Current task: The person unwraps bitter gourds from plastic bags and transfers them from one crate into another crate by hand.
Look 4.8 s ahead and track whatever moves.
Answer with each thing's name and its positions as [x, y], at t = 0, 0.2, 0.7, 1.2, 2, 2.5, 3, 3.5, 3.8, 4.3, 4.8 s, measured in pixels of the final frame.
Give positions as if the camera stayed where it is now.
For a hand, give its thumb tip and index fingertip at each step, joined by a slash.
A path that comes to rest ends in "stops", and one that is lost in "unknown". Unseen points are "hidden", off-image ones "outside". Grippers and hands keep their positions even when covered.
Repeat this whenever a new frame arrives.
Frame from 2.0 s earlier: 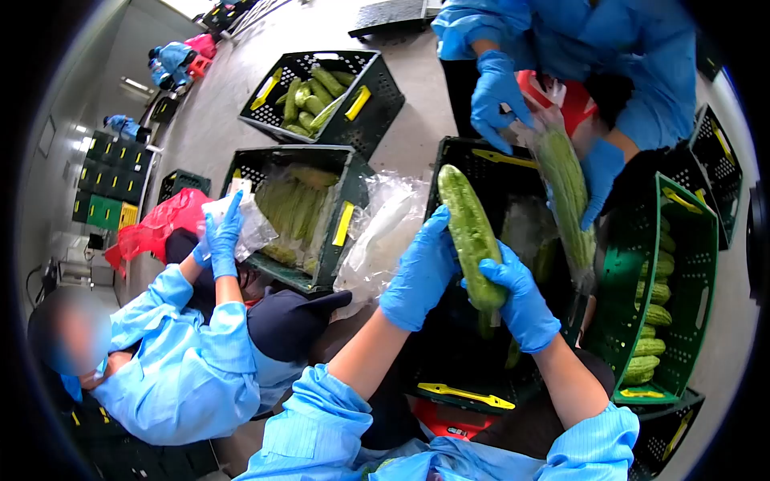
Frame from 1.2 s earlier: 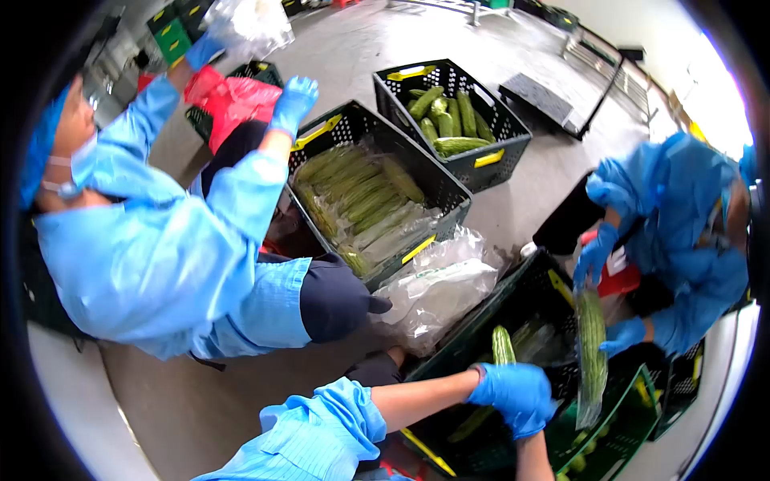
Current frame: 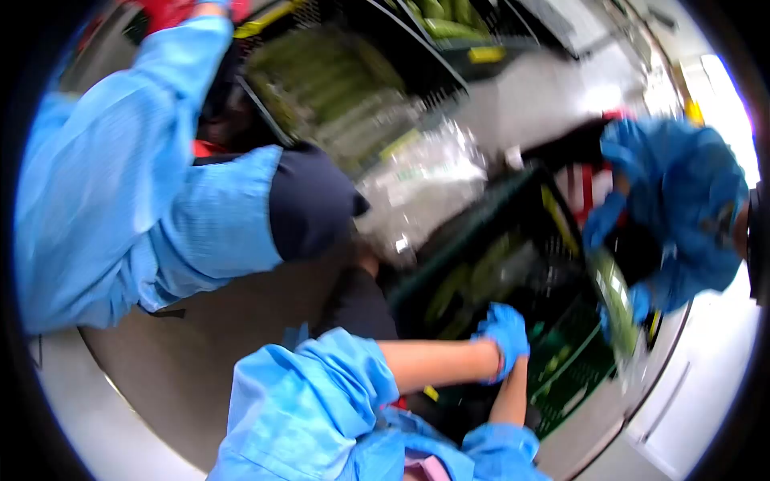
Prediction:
green bitter gourd: hidden hidden hidden hidden [538, 291] [555, 292] [559, 272] [561, 267] [557, 264] [562, 269] [555, 265]
left hand: [498, 356]/[498, 347] [550, 287]/[552, 276] [569, 250]/[572, 248] [571, 245]/[573, 249] [564, 243]/[552, 227] [572, 282]/[573, 268] [573, 252]/[574, 234] [575, 251]/[570, 247] [574, 261]/[572, 243] [582, 253]/[575, 248] [586, 249]/[578, 243]
right hand: [500, 303]/[496, 304] [487, 303]/[488, 306] [426, 326]/[434, 326] [432, 320]/[420, 315] [517, 314]/[528, 291] [528, 311]/[546, 294] [560, 300]/[545, 278] [547, 300]/[575, 276] [542, 298]/[552, 278] [564, 297]/[552, 283] [569, 291]/[540, 278]

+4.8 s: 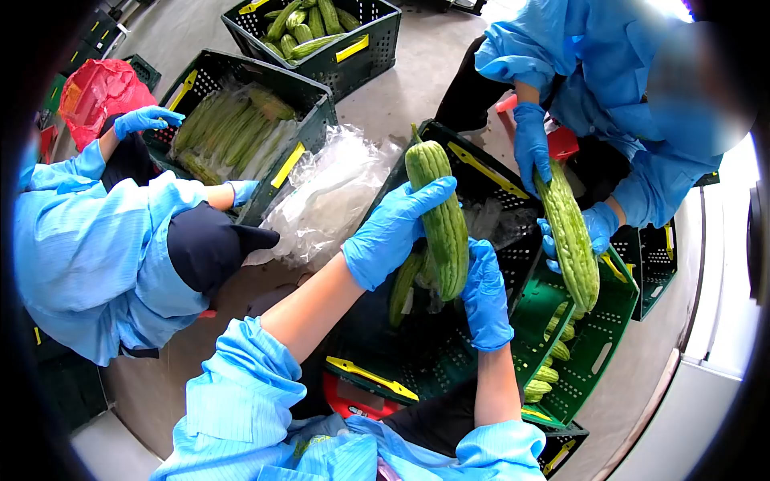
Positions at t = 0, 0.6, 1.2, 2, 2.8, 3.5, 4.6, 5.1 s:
green bitter gourd: [440, 220] [440, 227] [435, 230] [442, 225] [431, 228] [446, 261] [230, 33] hidden
left hand: [449, 185]/[456, 183] [463, 202]/[455, 198] [426, 175]/[444, 183] [420, 176]/[447, 182] [415, 177]/[435, 173] [467, 226]/[459, 168] [420, 225]/[425, 183] [439, 354]/[444, 348]
right hand: [482, 244]/[450, 241] [448, 261]/[451, 241] [470, 247]/[438, 244] [470, 244]/[442, 245] [431, 262]/[444, 239] [444, 257]/[435, 259] [436, 183]/[410, 171] [404, 310]/[409, 313]

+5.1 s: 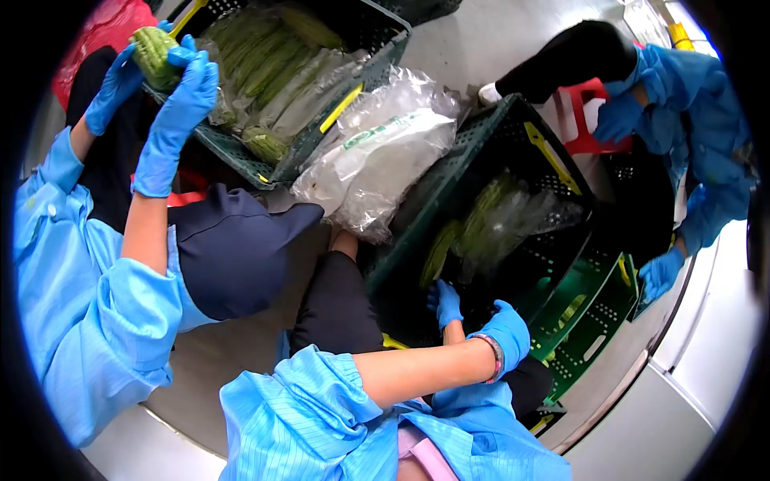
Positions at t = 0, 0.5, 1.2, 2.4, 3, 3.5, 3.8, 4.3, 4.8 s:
green bitter gourd: [439, 253] [444, 241] [503, 289] [533, 283] [522, 325] [521, 324] [518, 321] [514, 324] [523, 329]
left hand: [500, 348]/[501, 340] [499, 339]/[498, 325] [549, 293]/[540, 266] [535, 245]/[539, 281] [531, 323]/[518, 308] [532, 313]/[520, 312] [529, 310]/[517, 308] [528, 317]/[509, 311] [544, 323]/[527, 310]
right hand: [437, 279]/[439, 279] [423, 256]/[440, 253] [528, 308]/[503, 291] [550, 285]/[529, 281] [580, 285]/[546, 263] [554, 296]/[548, 267] [538, 301]/[549, 268] [540, 292]/[541, 270] [554, 280]/[545, 272]

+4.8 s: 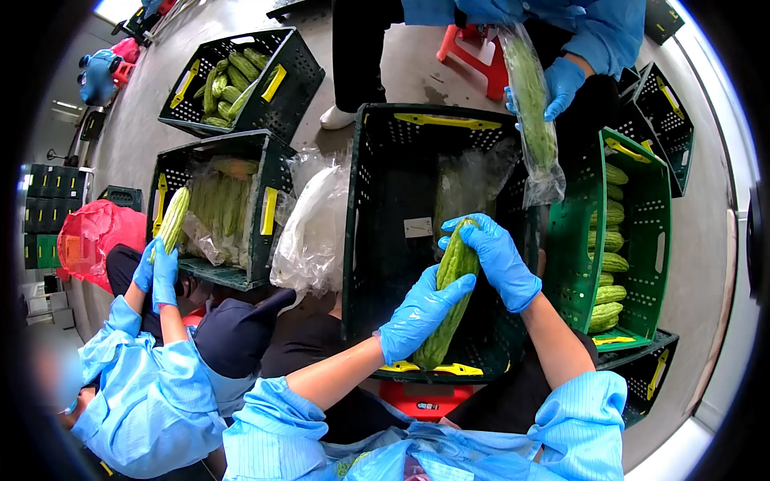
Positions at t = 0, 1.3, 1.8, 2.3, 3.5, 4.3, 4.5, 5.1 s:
green bitter gourd: [450, 295] [443, 302] [420, 249] [408, 248] stops
left hand: [469, 277]/[463, 273] [443, 252]/[460, 256] [406, 223]/[413, 209] [352, 186]/[371, 178] [370, 200]/[374, 177] [388, 208]/[377, 173] [371, 194]/[374, 175] [368, 185]/[384, 183]
right hand: [462, 227]/[451, 226] [454, 245]/[445, 221] [441, 246]/[415, 258] [434, 257]/[416, 262] [428, 270]/[420, 265] [427, 273]/[417, 266] [425, 272]/[415, 265] [440, 265]/[423, 248]

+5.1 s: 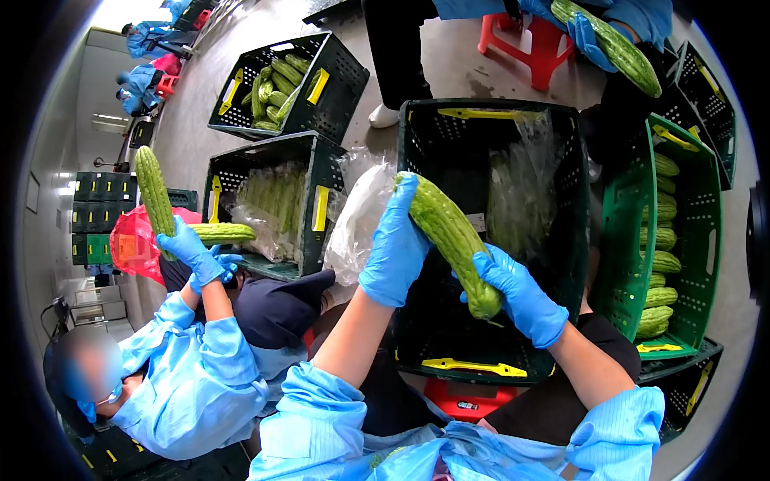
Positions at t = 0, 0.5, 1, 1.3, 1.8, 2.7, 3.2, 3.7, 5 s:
green bitter gourd: [452, 243] [437, 234] [464, 225] [464, 208] [448, 217] [446, 247] [448, 239] [465, 243] hidden
left hand: [406, 181]/[423, 178] [407, 184]/[455, 188] [454, 205]/[462, 186] [466, 230]/[465, 189] [424, 202]/[429, 171] [398, 186]/[414, 164] [422, 198]/[402, 161] [460, 236]/[461, 230] [486, 336]/[501, 316]
right hand: [478, 260]/[465, 243] [461, 272]/[463, 245] [463, 266]/[474, 255] [463, 269]/[479, 250] [462, 275]/[490, 237] [461, 286]/[463, 280] [460, 282]/[472, 257] [476, 261]/[473, 269] [466, 211]/[467, 213]

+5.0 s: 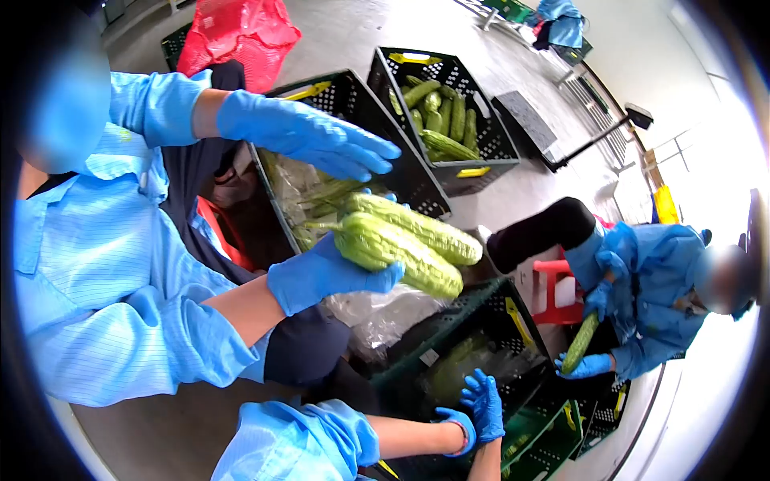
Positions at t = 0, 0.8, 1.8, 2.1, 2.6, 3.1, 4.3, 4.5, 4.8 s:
pair of bitter gourds: [407, 244] [411, 356] outside outside outside outside outside outside outside
left hand: [437, 451]/[446, 443] outside/[437, 479] [422, 435]/[431, 417] [435, 460]/[438, 458] [415, 464]/[425, 457] outside [389, 455]/[386, 447] [388, 456]/[383, 452] [387, 451]/[380, 448]
right hand: [488, 379]/[475, 373] [390, 365]/[456, 311] [396, 468]/[441, 437] outside/[437, 477] outside outside outside/[454, 480] outside/[450, 477] outside/[445, 479]

